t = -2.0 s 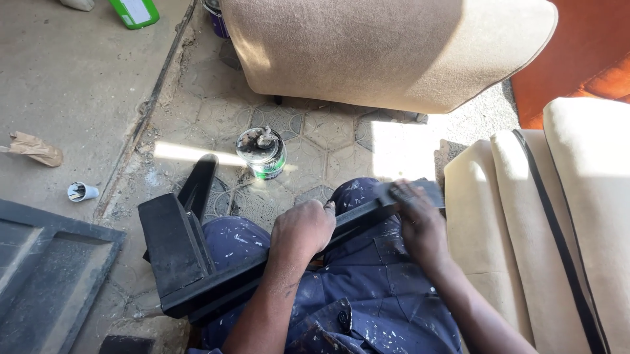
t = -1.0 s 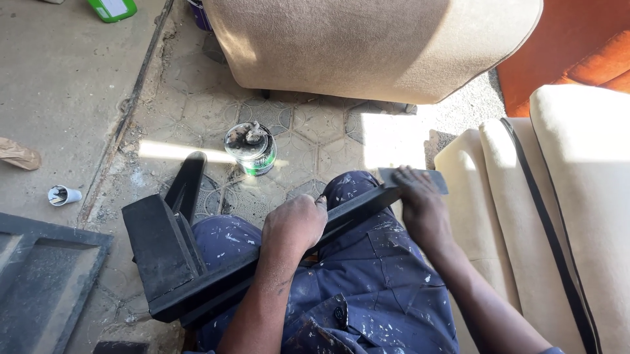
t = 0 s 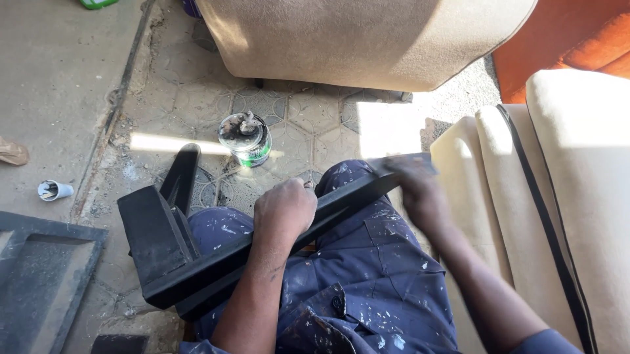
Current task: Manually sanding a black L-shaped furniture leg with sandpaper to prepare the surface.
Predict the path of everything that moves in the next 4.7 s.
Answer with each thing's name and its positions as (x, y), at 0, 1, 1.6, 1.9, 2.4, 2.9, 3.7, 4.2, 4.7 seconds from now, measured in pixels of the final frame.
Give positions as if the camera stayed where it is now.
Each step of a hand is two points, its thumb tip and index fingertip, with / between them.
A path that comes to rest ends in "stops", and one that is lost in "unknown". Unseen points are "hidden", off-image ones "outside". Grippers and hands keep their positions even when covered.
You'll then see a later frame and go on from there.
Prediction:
black L-shaped furniture leg: (238, 254) (250, 266) (258, 265) (255, 264) (253, 267) (252, 273) (237, 268) (291, 239) (289, 240)
folded sandpaper sheet: (402, 165) (414, 211) (410, 211) (403, 215) (422, 204) (403, 172) (421, 157) (412, 166) (347, 203)
left hand: (307, 191)/(302, 197) (354, 204)/(323, 217) (361, 208)/(329, 216) (359, 207)/(329, 214) (354, 204)/(326, 214) (337, 193)/(321, 220) (310, 181)/(303, 193) (307, 179)/(300, 190) (304, 173)/(300, 183)
right hand: (400, 174)/(384, 164) (395, 179)/(407, 194) (397, 178)/(405, 192) (387, 182)/(398, 192) (408, 174)/(416, 187) (393, 192)/(383, 173) (414, 165)/(411, 152) (397, 185)/(393, 161) (349, 231)/(322, 211)

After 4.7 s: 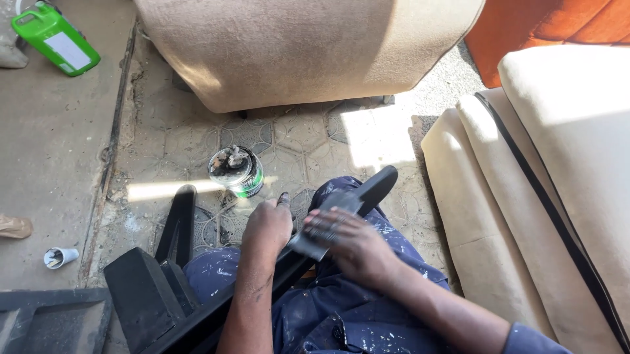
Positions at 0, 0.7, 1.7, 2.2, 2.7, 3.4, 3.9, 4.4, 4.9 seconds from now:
black L-shaped furniture leg: (281, 267) (235, 299) (226, 300) (226, 298) (225, 294) (220, 301) (232, 315) (234, 313) (263, 264)
folded sandpaper sheet: (327, 222) (390, 173) (372, 169) (372, 179) (332, 202) (417, 201) (376, 229) (354, 240) (340, 229)
left hand: (282, 200)/(282, 209) (289, 202)/(286, 211) (281, 181)/(282, 205) (283, 181)/(282, 206) (285, 179)/(281, 200) (317, 211)/(301, 224) (328, 218)/(310, 238) (319, 213)/(308, 236) (256, 279)/(253, 281)
right hand: (334, 249)/(304, 235) (373, 182)/(372, 170) (372, 178)/(368, 161) (357, 193)/(353, 176) (316, 224)/(311, 202) (433, 181)/(421, 185) (353, 202)/(368, 215) (335, 217)/(351, 234) (324, 208)/(339, 223)

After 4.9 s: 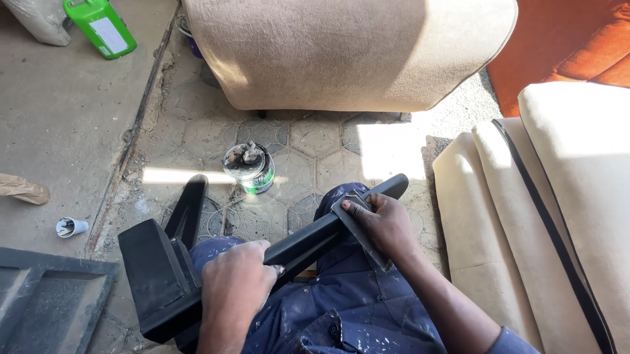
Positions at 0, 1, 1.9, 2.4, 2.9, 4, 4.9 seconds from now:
black L-shaped furniture leg: (281, 252) (273, 259) (267, 257) (265, 264) (272, 251) (234, 288) (242, 284)
folded sandpaper sheet: (358, 228) (306, 222) (309, 220) (302, 227) (319, 212) (360, 235) (343, 249)
left hand: (272, 265)/(268, 267) (267, 181)/(270, 210) (234, 168)/(257, 189) (242, 173)/(253, 193) (244, 172)/(255, 191) (304, 215)/(298, 232) (308, 210)/(302, 235)
right hand: (344, 205)/(358, 222) (306, 249)/(281, 231) (314, 239)/(293, 227) (288, 257)/(274, 241) (330, 226)/(312, 215) (332, 207)/(349, 221) (316, 227)/(332, 236)

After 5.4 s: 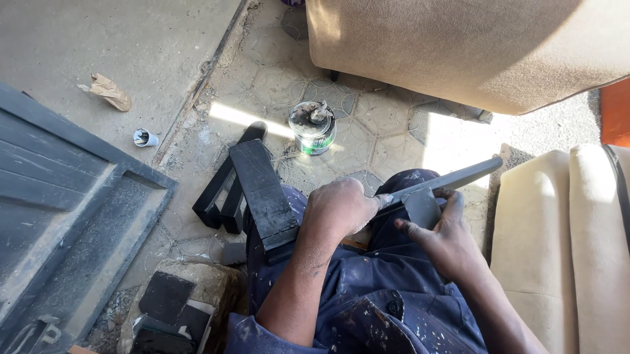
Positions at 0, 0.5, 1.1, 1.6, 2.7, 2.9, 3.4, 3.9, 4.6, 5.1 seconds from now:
black L-shaped furniture leg: (293, 236) (296, 239) (295, 239) (296, 239) (294, 236) (291, 233) (292, 236) (296, 237) (347, 216) (350, 216)
folded sandpaper sheet: (421, 210) (417, 227) (409, 226) (401, 239) (407, 241) (430, 226) (444, 212) (472, 206) (448, 185) (413, 194)
left hand: (386, 202)/(359, 212) (382, 197)/(359, 210) (393, 202)/(361, 220) (386, 195)/(360, 218) (369, 195)/(371, 204) (363, 189)/(362, 193) (365, 191)/(364, 202) (346, 189)/(358, 180) (339, 174)/(354, 169) (334, 174)/(351, 172)
right hand: (394, 220)/(433, 193) (440, 201)/(428, 198) (400, 206)/(414, 208) (384, 205)/(396, 222) (393, 203)/(400, 215) (419, 189)/(424, 202) (442, 176)/(448, 189) (483, 180)/(479, 188) (418, 195)/(425, 170) (394, 215)/(392, 185)

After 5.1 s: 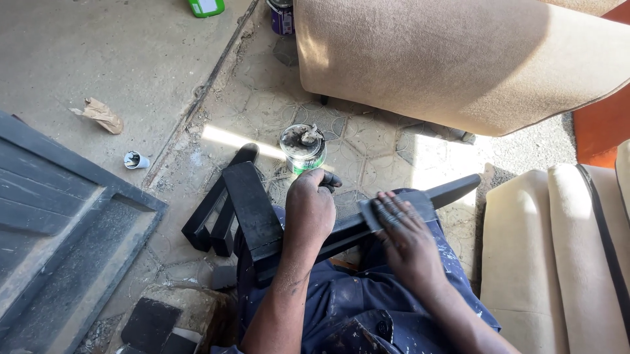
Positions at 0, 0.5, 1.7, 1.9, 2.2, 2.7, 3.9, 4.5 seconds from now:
black L-shaped furniture leg: (337, 232) (330, 241) (326, 231) (317, 239) (327, 229) (327, 246) (331, 240) (336, 233)
folded sandpaper sheet: (398, 210) (372, 219) (429, 198) (357, 219) (413, 199) (389, 202) (357, 227) (391, 216)
left hand: (321, 192)/(338, 189) (317, 194)/(337, 194) (323, 182)/(330, 182) (326, 172)/(329, 177) (326, 178)/(330, 179) (358, 222)/(359, 227) (346, 176)/(342, 202) (339, 162)/(340, 200)
right hand: (379, 231)/(377, 202) (341, 246)/(341, 213) (406, 213)/(407, 187) (330, 249)/(330, 227) (410, 217)/(393, 189) (400, 208)/(400, 191) (338, 232)/(341, 219) (374, 216)/(376, 216)

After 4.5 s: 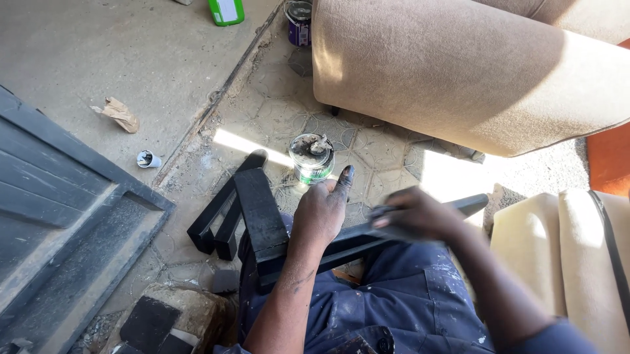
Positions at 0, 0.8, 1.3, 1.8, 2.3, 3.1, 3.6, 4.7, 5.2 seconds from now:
black L-shaped furniture leg: (340, 241) (337, 244) (336, 248) (327, 251) (303, 243) (320, 243) (350, 232) (347, 227) (331, 241)
folded sandpaper sheet: (396, 227) (366, 231) (347, 239) (334, 230) (334, 229) (303, 231) (260, 245) (378, 194) (296, 226)
left hand: (347, 171)/(346, 208) (351, 176)/(345, 213) (359, 189)/(347, 211) (307, 209)/(300, 202) (252, 189)/(253, 189) (285, 196)/(295, 192) (278, 202)/(291, 195) (290, 210)/(304, 203) (282, 209)/(300, 204)
right hand: (379, 226)/(381, 226) (356, 232)/(361, 231) (332, 224)/(350, 230) (328, 209)/(343, 228) (326, 214)/(343, 232) (306, 217)/(314, 216) (254, 230)/(269, 221) (384, 184)/(391, 186) (289, 212)/(299, 203)

